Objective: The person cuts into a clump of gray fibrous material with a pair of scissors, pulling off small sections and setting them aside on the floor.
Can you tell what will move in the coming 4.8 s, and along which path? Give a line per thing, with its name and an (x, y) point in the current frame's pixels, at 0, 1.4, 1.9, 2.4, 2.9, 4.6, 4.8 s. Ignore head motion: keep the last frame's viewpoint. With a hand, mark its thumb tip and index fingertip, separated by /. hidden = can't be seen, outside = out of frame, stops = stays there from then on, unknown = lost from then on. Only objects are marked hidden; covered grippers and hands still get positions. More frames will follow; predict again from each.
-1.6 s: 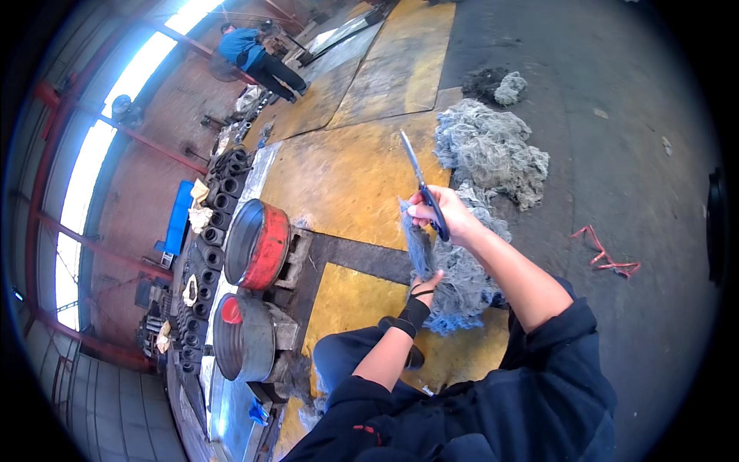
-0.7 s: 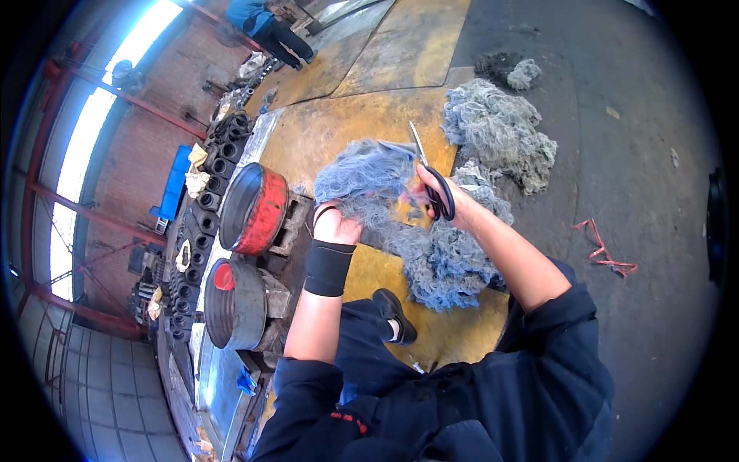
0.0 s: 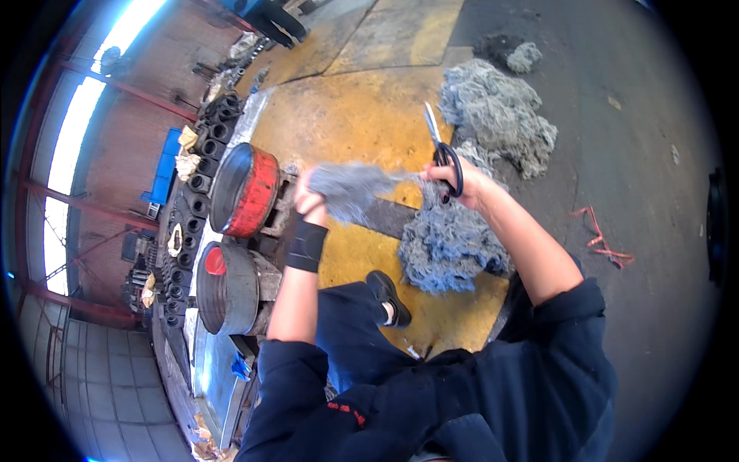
black-handled scissors: (440, 150) (465, 164) (475, 166) (486, 159) (512, 152) (444, 150) (416, 165)
gray fiber clump: (350, 188) (252, 315) (282, 418) hidden hidden hidden hidden
left hand: (313, 174)/(318, 165) (240, 327)/(233, 314) (268, 415)/(272, 412) (252, 380)/(253, 379) (439, 239)/(432, 226) (313, 135)/(318, 122) (308, 128)/(320, 118)
right hand: (425, 177)/(430, 167) (440, 157)/(449, 162) (455, 169)/(463, 168) (467, 138)/(466, 162) (503, 132)/(501, 145) (419, 164)/(432, 164) (402, 191)/(407, 168)

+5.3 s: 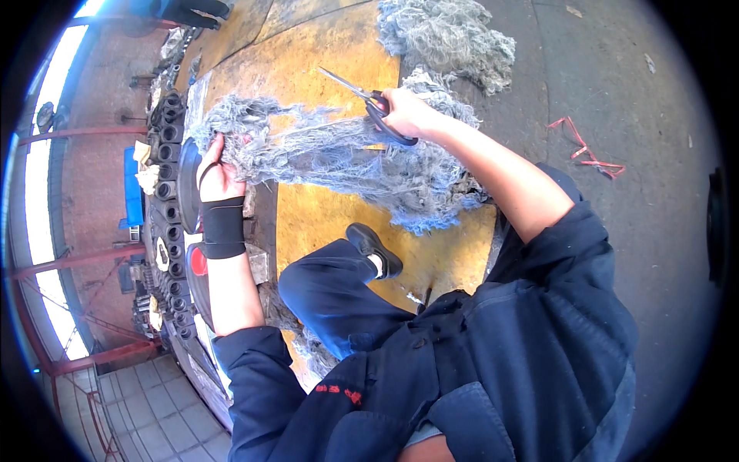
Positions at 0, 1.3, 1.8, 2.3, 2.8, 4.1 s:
black-handled scissors: (375, 104) (400, 69) (367, 118) (402, 72) (493, 19) (518, 13)
gray fiber clump: (271, 141) (365, 146) (361, 139) (389, 117) (445, 46) (465, 25)
left hand: (216, 136)/(225, 123) (327, 164)/(327, 154) (366, 165)/(366, 148) (357, 162)/(363, 163) (356, 184)/(353, 179) (351, 201)/(350, 203)
right hand: (372, 116)/(389, 115) (373, 83)/(382, 82) (353, 147)/(375, 133) (384, 83)/(396, 83) (466, 9)/(449, 9) outside

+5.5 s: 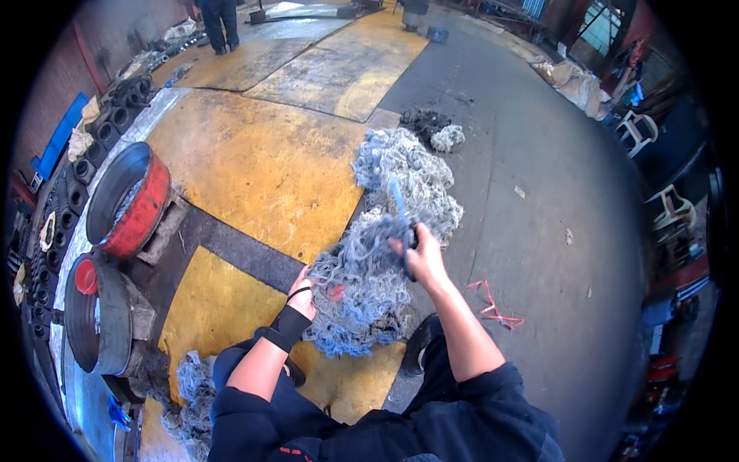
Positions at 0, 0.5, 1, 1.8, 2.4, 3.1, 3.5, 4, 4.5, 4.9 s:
black-handled scissors: (404, 231) (357, 252) (353, 254) (358, 272) (396, 266) (412, 261) (428, 252) (432, 262) (419, 266) (411, 247)
gray fiber clump: (372, 245) (342, 275) (328, 269) (254, 246) (226, 456) outside hidden hidden hidden hidden
left hand: (316, 274)/(322, 261) (348, 285)/(335, 252) (328, 272)/(318, 246) (224, 243)/(233, 231) (210, 458)/(213, 451) outside (130, 400)/(127, 393) (311, 331)/(297, 289) (316, 312)/(314, 301) (285, 239)/(287, 235)
right hand: (390, 241)/(403, 231) (342, 265)/(348, 266) (339, 261)/(338, 261) (347, 248)/(344, 269) (381, 249)/(384, 256) (393, 247)/(392, 252) (413, 229)/(410, 241) (422, 244)/(422, 253) (409, 248)/(405, 254) (391, 253)/(393, 249)

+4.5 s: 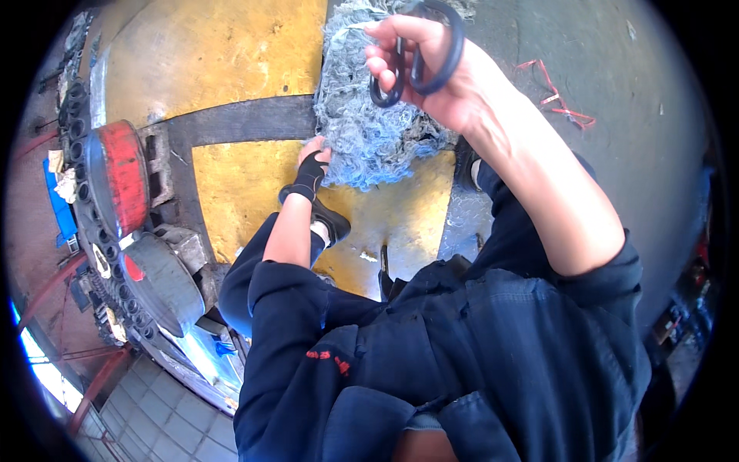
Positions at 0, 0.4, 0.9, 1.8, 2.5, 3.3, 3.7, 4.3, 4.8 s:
black-handled scissors: (416, 55) (392, 25) (306, 41) outside outside (612, 38) (647, 83) (570, 28) outside
gray fiber clump: hidden (260, 115) (208, 128) (287, 45) outside outside (624, 41) outside (342, 32)
left hand: (330, 146)/(324, 134) (197, 118)/(209, 103) (145, 151)/(159, 115) (290, 112)/(287, 81) (303, 129)/(307, 127) (236, 167)/(237, 152) (199, 181)/(203, 176) (235, 103)/(222, 91) (264, 92)/(349, 83)
right hand: (380, 27)/(381, 41) (346, 49)/(363, 39) (256, 84)/(289, 79) (315, 1)/(310, 5) outside (606, 5)/outside (648, 53)/(638, 31) outside outside

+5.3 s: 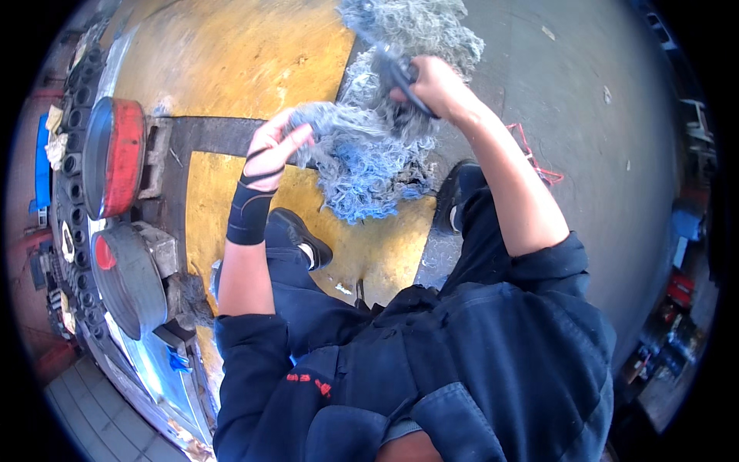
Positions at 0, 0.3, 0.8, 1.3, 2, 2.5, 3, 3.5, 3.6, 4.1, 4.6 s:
black-handled scissors: (402, 79) (354, 102) (423, 52) (363, 79) (374, 82) (411, 68) (439, 73) (472, 66) (482, 71) (481, 77) (467, 85)
gray fiber clump: (367, 110) (328, 163) (386, 50) (327, 159) (225, 149) (201, 381) hidden hidden hidden hidden hidden
left hand: (308, 130)/(316, 116) (293, 112)/(298, 101) (321, 128)/(331, 135) (298, 126)/(314, 118) (204, 151)/(205, 138) (198, 378)/(184, 379) (226, 400)/(226, 398) (307, 173)/(287, 150) (374, 163)/(353, 122) (373, 174)/(369, 163) (307, 189)/(301, 182)
right hand: (392, 93)/(408, 89) (353, 126)/(341, 120) (398, 50)/(406, 44) (358, 109)/(347, 99) (343, 93)/(353, 82) (383, 74)/(385, 74) (411, 61)/(411, 64) (483, 20)/(457, 45) (491, 28)/(467, 48) (486, 37)/(471, 57) (475, 36)/(464, 57)

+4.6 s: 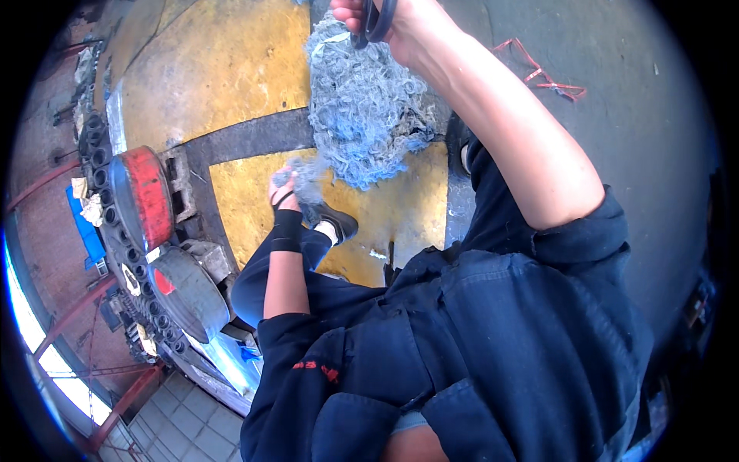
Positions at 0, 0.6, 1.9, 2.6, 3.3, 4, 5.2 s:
black-handled scissors: (373, 21) (368, 40) (312, 59) (345, 48) (336, 50) (287, 61) (342, 114)
small gray fiber tuft: (305, 179) hidden (238, 332) hidden hidden hidden hidden
small gray fiber tuft: hidden hidden hidden hidden (296, 144) (306, 161) hidden
left hand: (306, 172)/(299, 168) (391, 172)/(394, 161) (224, 352)/(220, 340) (325, 169)/(306, 162) (280, 146)/(267, 138) (296, 232)/(302, 213) (329, 251)/(321, 245)
right hand: outside outside/(334, 21) (272, 26)/(289, 52) (303, 10)/(313, 39) (278, 46)/(304, 48) (281, 89)/(300, 82) (358, 111)/(358, 102)

